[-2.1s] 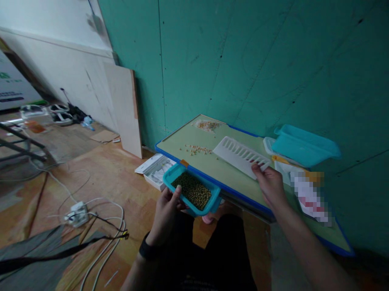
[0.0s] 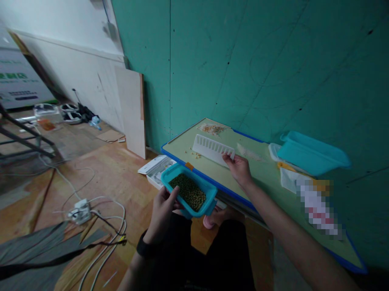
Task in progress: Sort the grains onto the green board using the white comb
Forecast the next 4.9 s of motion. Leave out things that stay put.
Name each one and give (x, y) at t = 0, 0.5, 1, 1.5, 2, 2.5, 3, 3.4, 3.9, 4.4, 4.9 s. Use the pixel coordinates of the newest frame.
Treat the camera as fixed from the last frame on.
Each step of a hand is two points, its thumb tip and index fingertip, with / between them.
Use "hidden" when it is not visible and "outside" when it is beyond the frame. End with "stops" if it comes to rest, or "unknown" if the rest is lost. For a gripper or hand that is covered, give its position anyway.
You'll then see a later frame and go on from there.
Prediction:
small teal container of beans: (189, 190) (189, 190) (188, 190) (186, 188) (178, 182) (183, 186) (185, 186) stops
white slotted plastic comb: (213, 150) (215, 155) (220, 163) (216, 156) (201, 154) (210, 142) (203, 142) (199, 144) (206, 149) (222, 162) (221, 163)
left hand: (180, 187)/(177, 192) (179, 187)/(176, 194) (179, 186)/(176, 192) (176, 183)/(173, 188) (168, 179)/(166, 183) (173, 182)/(171, 187) (177, 184)/(174, 189) (176, 184)/(174, 189) (177, 185)/(175, 190) (180, 185)/(178, 189) (181, 184)/(177, 189)
right hand: (222, 154)/(220, 155) (225, 159)/(223, 160) (231, 167)/(228, 167) (225, 161)/(222, 162) (211, 159)/(210, 159) (218, 145)/(216, 150) (211, 143)/(210, 149) (208, 145)/(208, 151) (215, 152)/(214, 155) (232, 166)/(230, 166) (230, 171)/(227, 171)

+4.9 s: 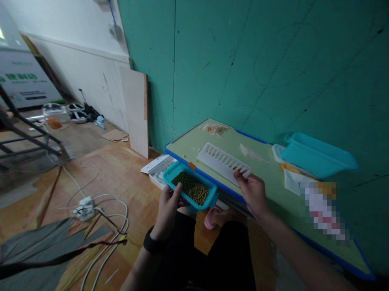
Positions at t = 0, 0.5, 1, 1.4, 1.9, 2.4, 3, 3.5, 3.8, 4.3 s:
small teal container of beans: (190, 187) (183, 182) (190, 185) (192, 188) stops
white slotted plastic comb: (224, 163) (201, 151) (227, 144) (230, 147) (228, 148) (227, 149) (223, 151) (220, 153) (229, 157) (231, 170)
left hand: (184, 183)/(180, 188) (174, 178)/(171, 182) (185, 181)/(180, 185) (186, 186)/(182, 189) (185, 186)/(182, 190) (186, 186)/(182, 189) (185, 186)/(182, 191) (186, 186)/(182, 191) (187, 186)/(183, 190) (188, 185)/(185, 189)
right hand: (233, 171)/(230, 171) (211, 156)/(208, 158) (235, 148)/(233, 151) (239, 150)/(238, 155) (238, 150)/(236, 155) (238, 151)/(236, 155) (235, 153)/(232, 157) (232, 155)/(230, 158) (241, 161)/(239, 164) (238, 179)/(236, 181)

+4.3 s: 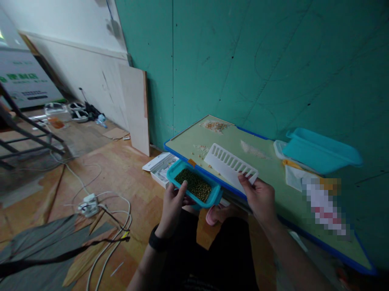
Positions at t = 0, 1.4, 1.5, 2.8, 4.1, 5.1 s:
white slotted plastic comb: (230, 167) (218, 141) (218, 141) (203, 147) (219, 143) (212, 145)
left hand: (188, 182)/(185, 185) (184, 182)/(181, 184) (184, 181)/(181, 184) (183, 176)/(180, 180) (188, 181)/(185, 184) (187, 182)/(184, 185)
right hand: (238, 176)/(236, 177) (226, 142)/(226, 148) (226, 142)/(225, 149) (214, 150)/(213, 151) (230, 143)/(229, 149) (223, 146)/(223, 152)

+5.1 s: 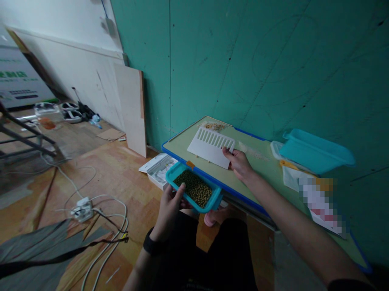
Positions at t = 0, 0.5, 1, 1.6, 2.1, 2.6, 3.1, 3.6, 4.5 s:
small teal container of beans: (193, 188) (194, 186) (193, 187) (190, 190) (202, 194) (204, 196) (204, 197) (201, 195) (194, 192)
white slotted plastic comb: (211, 146) (210, 158) (201, 156) (193, 146) (222, 149) (246, 145) (263, 132) (258, 133) hidden
left hand: (186, 184)/(183, 188) (186, 183)/(184, 185) (187, 183)/(182, 187) (188, 187)/(183, 189) (196, 194)/(191, 194) (200, 198)/(194, 198) (199, 201)/(195, 204) (198, 200)/(193, 201) (188, 194)/(185, 194)
right hand: (222, 148)/(221, 154) (222, 160)/(221, 165) (206, 167)/(203, 166) (192, 158)/(192, 153) (228, 162)/(225, 159) (252, 157)/(251, 164) (267, 137)/(270, 140) (263, 137)/(265, 140) unknown

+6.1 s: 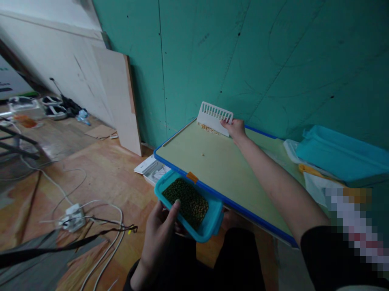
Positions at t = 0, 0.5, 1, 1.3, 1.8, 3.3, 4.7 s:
small teal container of beans: (188, 205) (189, 205) (188, 207) (189, 206) (189, 208) (185, 208) (194, 212)
white slotted plastic comb: (215, 119) (212, 118) (213, 119) (211, 121) (215, 120) (206, 127) hidden
left hand: (182, 202)/(178, 206) (182, 203)/(179, 206) (181, 205)/(179, 207) (181, 205)/(178, 207) (181, 205)/(177, 209) (175, 207)/(173, 208) (183, 211)/(180, 209)
right hand: (219, 121)/(221, 122) (218, 121)/(220, 122) (218, 121)/(220, 122) (217, 123)/(218, 122) (219, 122)/(221, 122) (213, 128)/(214, 129) unknown

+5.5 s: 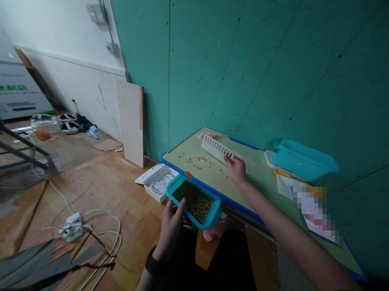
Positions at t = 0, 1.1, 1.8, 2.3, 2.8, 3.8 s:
small teal container of beans: (193, 201) (190, 201) (173, 194) (176, 194) (188, 198) (195, 200)
white slotted plastic comb: (217, 150) (201, 146) (193, 153) (204, 165) (262, 183) (239, 178)
left hand: (188, 198)/(184, 200) (183, 199)/(180, 200) (165, 193)/(162, 195) (169, 190)/(166, 194) (182, 197)/(180, 199) (192, 199)/(187, 202)
right hand: (224, 156)/(223, 159) (209, 149)/(208, 151) (201, 154)/(201, 155) (214, 169)/(214, 169) (267, 194)/(267, 200) (247, 189)/(245, 191)

